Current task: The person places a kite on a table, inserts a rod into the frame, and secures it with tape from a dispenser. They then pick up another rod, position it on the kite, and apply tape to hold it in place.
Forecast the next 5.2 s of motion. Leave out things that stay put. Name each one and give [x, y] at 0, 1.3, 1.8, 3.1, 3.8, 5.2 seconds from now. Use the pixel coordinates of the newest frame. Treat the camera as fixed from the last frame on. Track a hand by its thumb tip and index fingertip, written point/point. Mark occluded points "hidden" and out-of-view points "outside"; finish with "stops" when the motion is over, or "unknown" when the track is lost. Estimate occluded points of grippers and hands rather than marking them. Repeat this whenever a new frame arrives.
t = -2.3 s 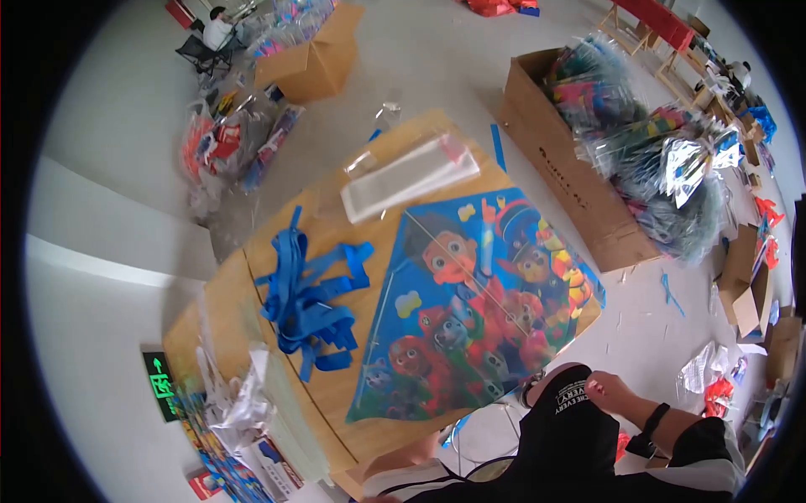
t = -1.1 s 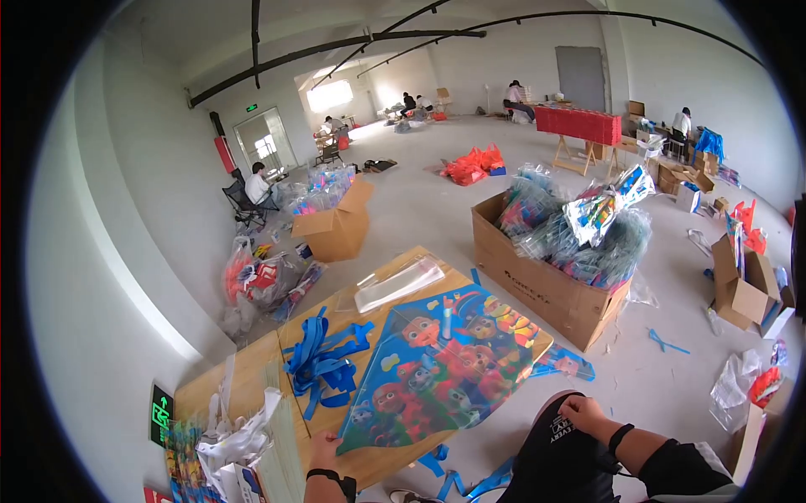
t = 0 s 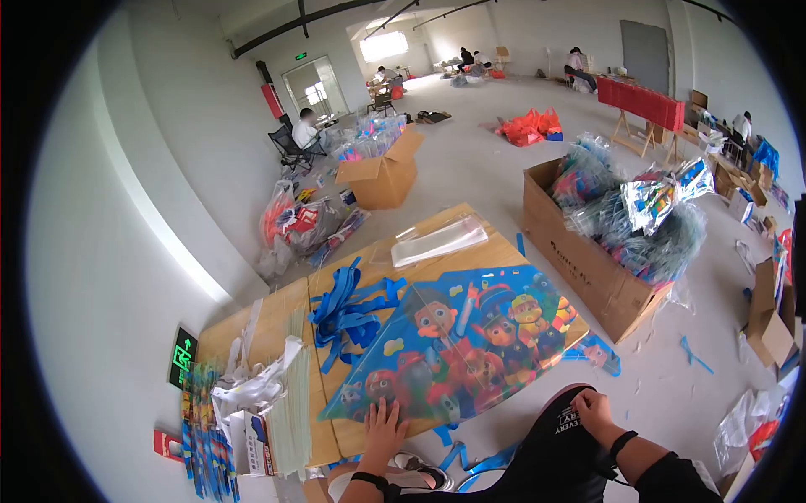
blue cartoon-print kite: [451, 350] [442, 372] [441, 372] [421, 393] stops
left hand: [407, 423]/[396, 403] [359, 364]/[356, 352] [385, 324]/[385, 311] [420, 434]/[404, 407] [371, 449]/[364, 433] [300, 475]/[296, 477]

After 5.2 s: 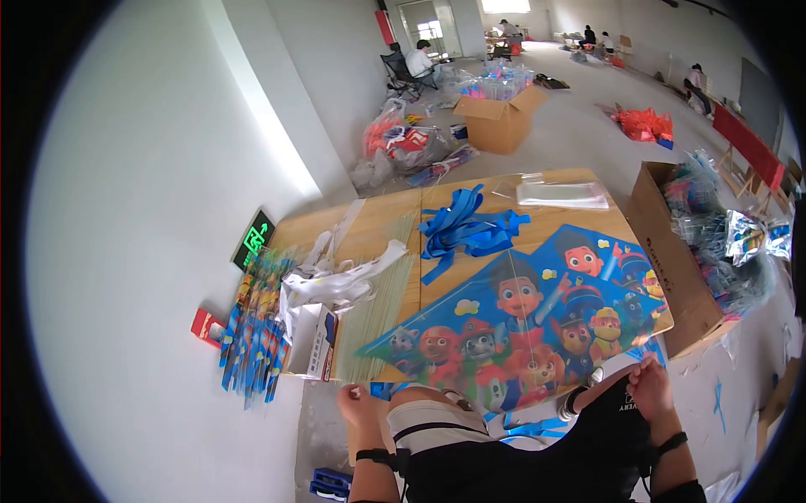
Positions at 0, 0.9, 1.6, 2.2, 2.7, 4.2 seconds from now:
left hand: [359, 388]/[353, 390] [368, 386]/[363, 388] [406, 423]/[404, 418] [372, 352]/[368, 337] [315, 361]/[316, 360] [357, 316]/[357, 317]
right hand: [655, 363]/[647, 371] [659, 376]/[653, 377] [565, 407]/[551, 389] [612, 397]/[604, 397] [628, 396]/[623, 400] [616, 402]/[607, 404]

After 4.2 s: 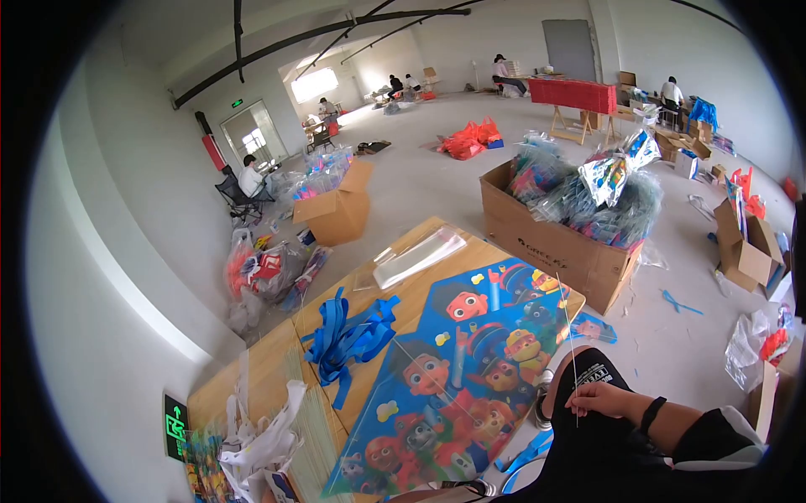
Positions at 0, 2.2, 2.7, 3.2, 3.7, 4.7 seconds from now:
thin white kite rod: [570, 346] hidden [593, 365] [623, 355] [635, 357] [600, 360]

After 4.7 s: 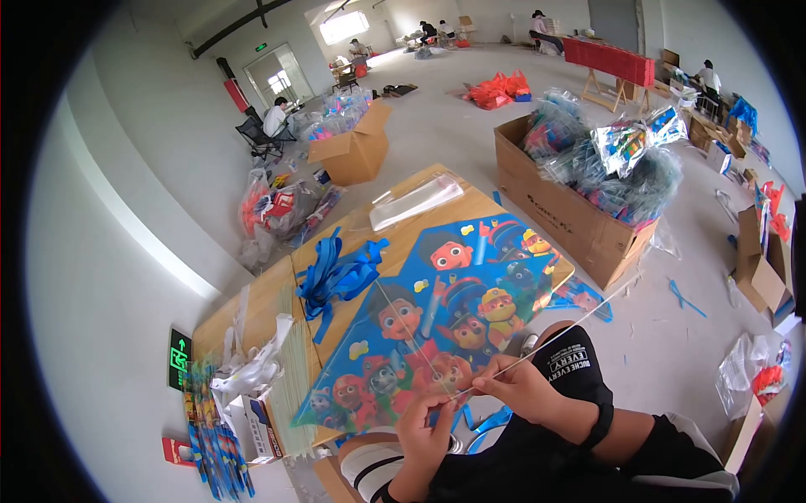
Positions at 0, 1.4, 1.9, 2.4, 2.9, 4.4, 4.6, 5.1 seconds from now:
thin white kite rod: [548, 342] [494, 371] [481, 344] [493, 279] [502, 274] [501, 269] stops
left hand: [448, 402]/[445, 399] [439, 402]/[436, 395] [436, 326]/[437, 324] [460, 292]/[458, 280] [485, 294]/[480, 276] [477, 275]/[476, 270] [482, 274]/[480, 269] [483, 274]/[479, 264]
right hand: [476, 380]/[483, 383] [499, 417]/[491, 423] [508, 355]/[500, 344] [499, 313]/[493, 298] [511, 287]/[514, 269] [520, 279]/[526, 260] stops

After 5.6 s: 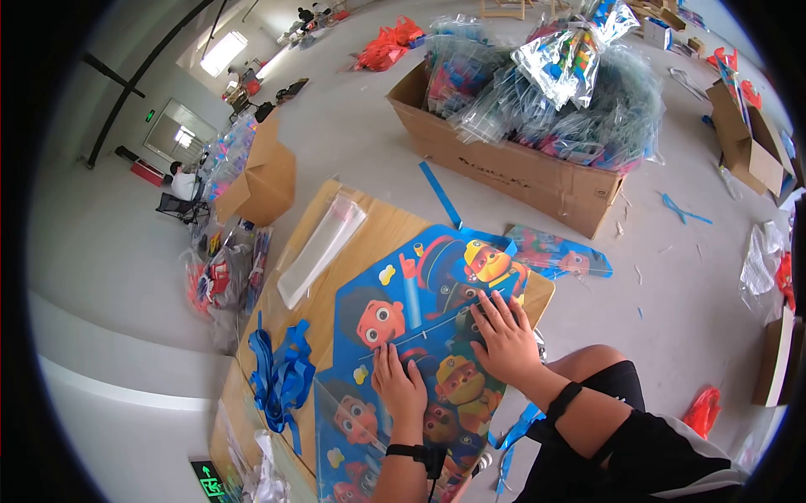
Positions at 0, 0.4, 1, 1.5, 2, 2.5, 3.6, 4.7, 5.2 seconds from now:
thin white kite rod: [441, 323] [442, 322] [440, 323] [422, 327] stops
left hand: [411, 363]/[391, 346] [410, 364]/[394, 348] [410, 364]/[393, 348] [371, 391]/[356, 374] outside outside outside outside outside

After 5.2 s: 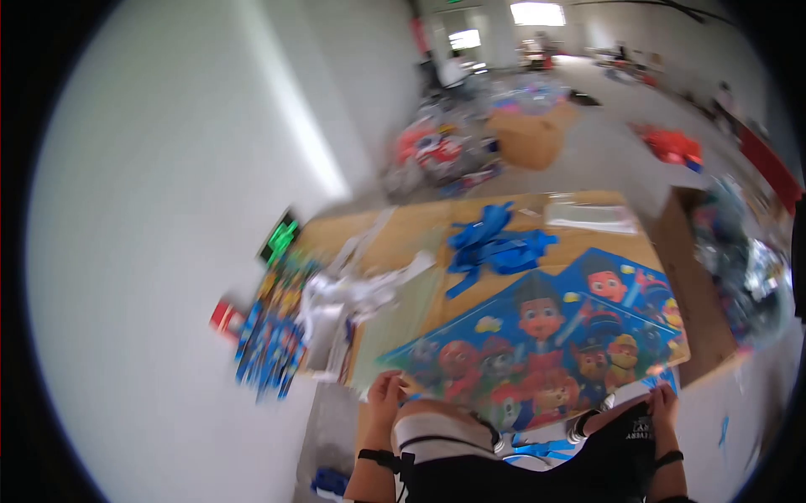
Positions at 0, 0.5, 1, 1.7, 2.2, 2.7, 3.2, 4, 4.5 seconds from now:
left hand: [399, 381]/[402, 377] outside [368, 485]/[371, 486] outside outside outside outside [558, 467]/[555, 459] outside
right hand: [658, 389]/[653, 393] [659, 369]/[653, 374] [627, 388]/[627, 396] [620, 364]/[623, 373] [536, 356]/[536, 361] [411, 355]/[416, 357] [343, 344]/[352, 343] [264, 366]/[272, 365] [279, 360]/[288, 359]

